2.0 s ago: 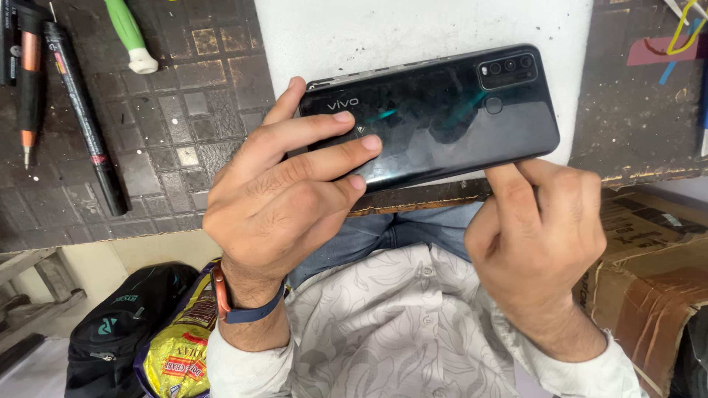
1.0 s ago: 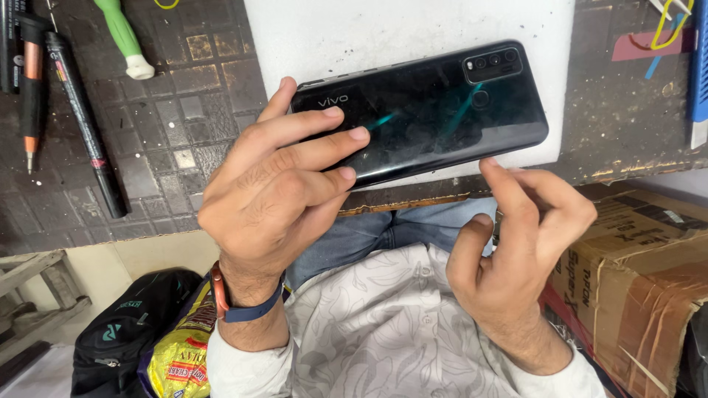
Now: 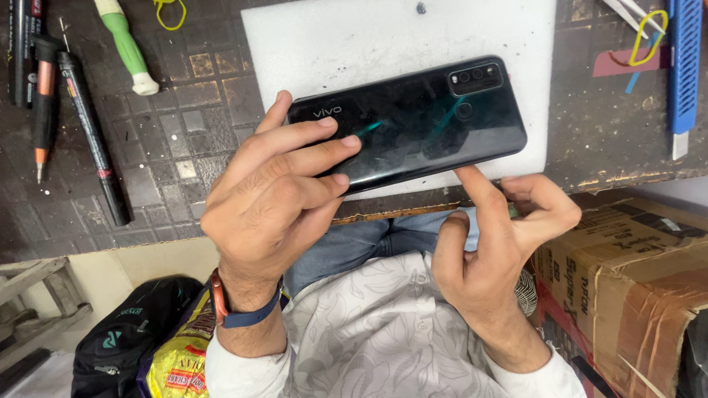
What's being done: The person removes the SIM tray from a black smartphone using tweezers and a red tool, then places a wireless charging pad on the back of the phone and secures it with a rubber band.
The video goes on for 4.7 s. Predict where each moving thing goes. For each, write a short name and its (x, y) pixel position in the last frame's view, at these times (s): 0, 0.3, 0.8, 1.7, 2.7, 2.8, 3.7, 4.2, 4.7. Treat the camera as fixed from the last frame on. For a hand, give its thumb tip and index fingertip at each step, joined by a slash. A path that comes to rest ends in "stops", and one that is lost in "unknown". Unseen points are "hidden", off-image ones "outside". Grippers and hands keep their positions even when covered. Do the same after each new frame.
black Vivo smartphone with loose back cover: (407, 127) (409, 122) (409, 121) (405, 118) (406, 104) (404, 111) (404, 112) (408, 120) (406, 122)
left hand: (356, 169)/(332, 191) (347, 161)/(331, 182) (338, 163)/(340, 163) (366, 171)/(343, 106) (370, 172)/(340, 89) (372, 171)/(347, 95) (372, 157)/(352, 109) (401, 181)/(345, 81) (402, 182)/(342, 83)
right hand: (469, 223)/(466, 177) (476, 201)/(488, 170) (473, 198)/(467, 166) (490, 172)/(541, 117) (504, 144)/(524, 130) (502, 150)/(517, 139) (465, 192)/(469, 173) (448, 204)/(461, 174) (443, 210)/(464, 171)

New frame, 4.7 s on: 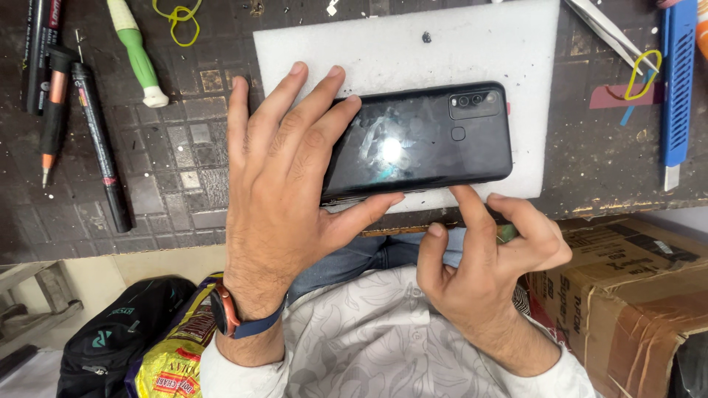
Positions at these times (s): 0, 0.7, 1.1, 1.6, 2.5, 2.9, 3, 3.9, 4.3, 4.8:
tiny metal bracket: hidden outside outside outside outside hidden hidden hidden (494, 203) (471, 201)
right hand: (442, 225)/(463, 188) (443, 220)/(460, 183) (438, 221)/(456, 189) (437, 222)/(459, 183) outside (329, 1)/outside outside (517, 239)/(521, 216) (479, 214)/(496, 203) (455, 203)/(479, 206)

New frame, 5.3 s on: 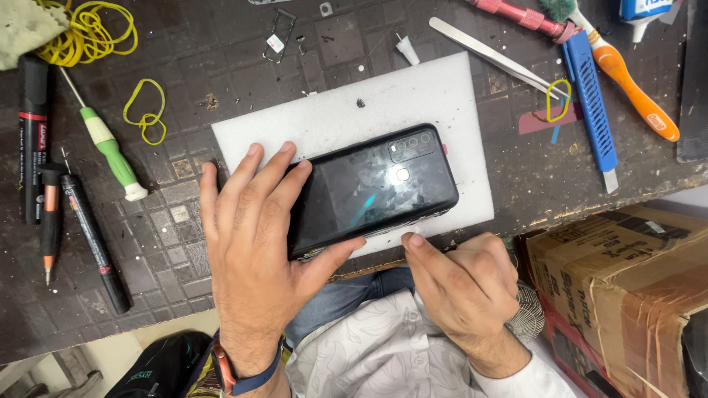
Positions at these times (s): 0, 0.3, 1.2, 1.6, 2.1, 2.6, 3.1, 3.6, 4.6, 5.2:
black Vivo smartphone with loose back cover: (364, 191) (363, 190) (360, 188) (356, 185) (353, 184) (353, 182) (353, 183) (353, 184) (346, 186) (347, 183)
metal tweezers: (494, 56) (494, 56) (494, 56) (494, 56) (494, 56) (494, 56) (494, 56) (494, 56) (494, 56) (522, 50)
left hand: (366, 242)/(303, 169) (366, 241)/(301, 168) (359, 234)/(298, 180) (354, 234)/(312, 196) (354, 235)/(323, 208) (353, 235)/(327, 213) (354, 232)/(328, 213) (354, 235)/(327, 214) (349, 236)/(325, 218) (404, 254)/(396, 237)
right hand: (410, 236)/(416, 237) (405, 228)/(418, 225) (410, 232)/(417, 219) (415, 234)/(417, 219) (428, 241)/(425, 226) (402, 255)/(409, 220) (371, 281)/(413, 220) (371, 296)/(418, 228) (528, 130)/(529, 100) (554, 91)/(535, 69)

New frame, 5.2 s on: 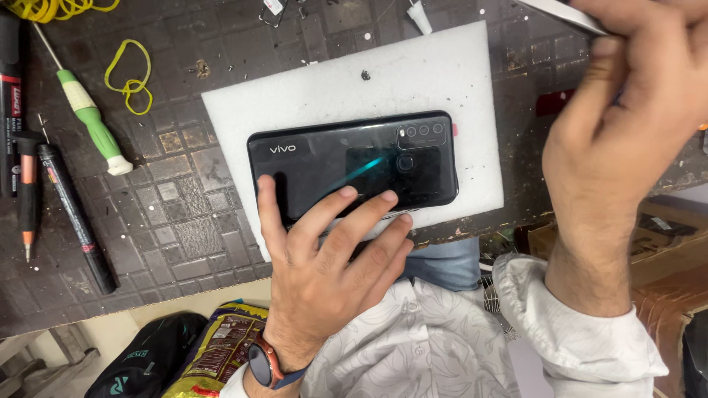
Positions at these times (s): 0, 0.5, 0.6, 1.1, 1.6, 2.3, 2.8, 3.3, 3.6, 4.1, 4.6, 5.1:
metal tweezers: (575, 17) (624, 126) (612, 160) (539, 227) (524, 248) (531, 224) (531, 224) (532, 211) (534, 212) (531, 226) (530, 227) (531, 232)
left hand: (410, 245)/(403, 228) (410, 244)/(404, 217) (409, 241)/(403, 215) (410, 244)/(410, 217) (409, 244)/(414, 221) (406, 242)/(413, 219) (407, 243)/(416, 222) (405, 243)/(414, 221) (399, 241)/(415, 219) (408, 241)/(408, 215) stops
right hand: (598, 70)/(578, 42) (595, 128)/(621, 121) (575, 161)/(605, 153) (494, 218)/(524, 207) (480, 224)/(521, 219) (495, 206)/(520, 196) (482, 207)/(514, 199) (484, 196)/(512, 188) (490, 199)/(516, 189) (489, 212)/(517, 201) (481, 213)/(509, 203) (486, 215)/(515, 206)

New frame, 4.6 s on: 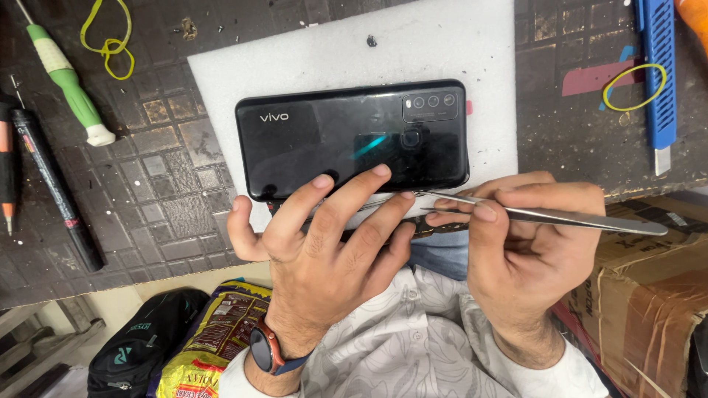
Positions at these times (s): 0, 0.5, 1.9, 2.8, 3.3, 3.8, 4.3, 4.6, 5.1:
metal tweezers: (544, 216) (547, 222) (538, 215) (583, 229) (615, 10) outside stops
left hand: (408, 225)/(405, 200) (407, 225)/(406, 201) (402, 220)/(403, 204) (395, 220)/(392, 217) (394, 224)/(387, 229) (393, 225)/(388, 227) (258, 218)/(243, 227) (115, 10)/(85, 3) (145, 6)/(129, 16)
right hand: (488, 196)/(521, 186) (493, 198)/(527, 190) (481, 194)/(509, 186) (526, 218)/(541, 204) (610, 41)/(651, 34) outside outside outside outside

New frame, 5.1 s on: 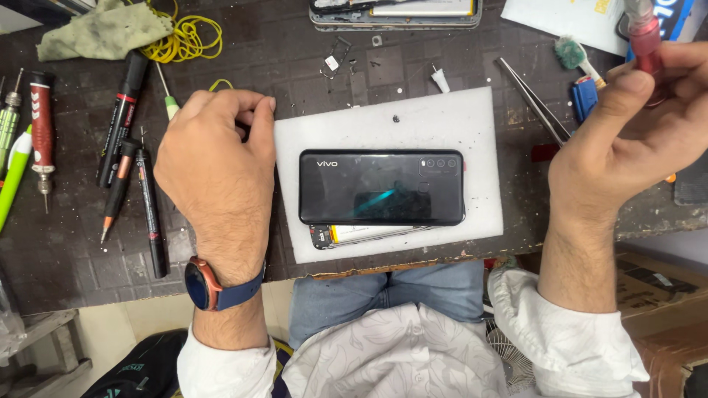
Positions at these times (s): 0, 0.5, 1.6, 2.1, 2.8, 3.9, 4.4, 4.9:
pinkish-red metal screwdriver: (645, 42) (653, 48) (570, 351) (570, 364) (519, 278) (476, 263) (450, 257) (449, 249)
left hand: (271, 106)/(259, 110) (303, 196)/(314, 195) (417, 281)/(442, 292) (425, 285)/(448, 292) (403, 263)/(403, 262) (401, 252)/(401, 235) (398, 249)/(398, 235) (395, 249)/(398, 236)
right hand: (634, 71)/(650, 63) (680, 86)/(640, 100) (481, 328)/(518, 299) (481, 331)/(526, 307) (467, 258)/(603, 298) (443, 243)/(530, 274) (447, 266)/(470, 242) (447, 259)/(452, 237)

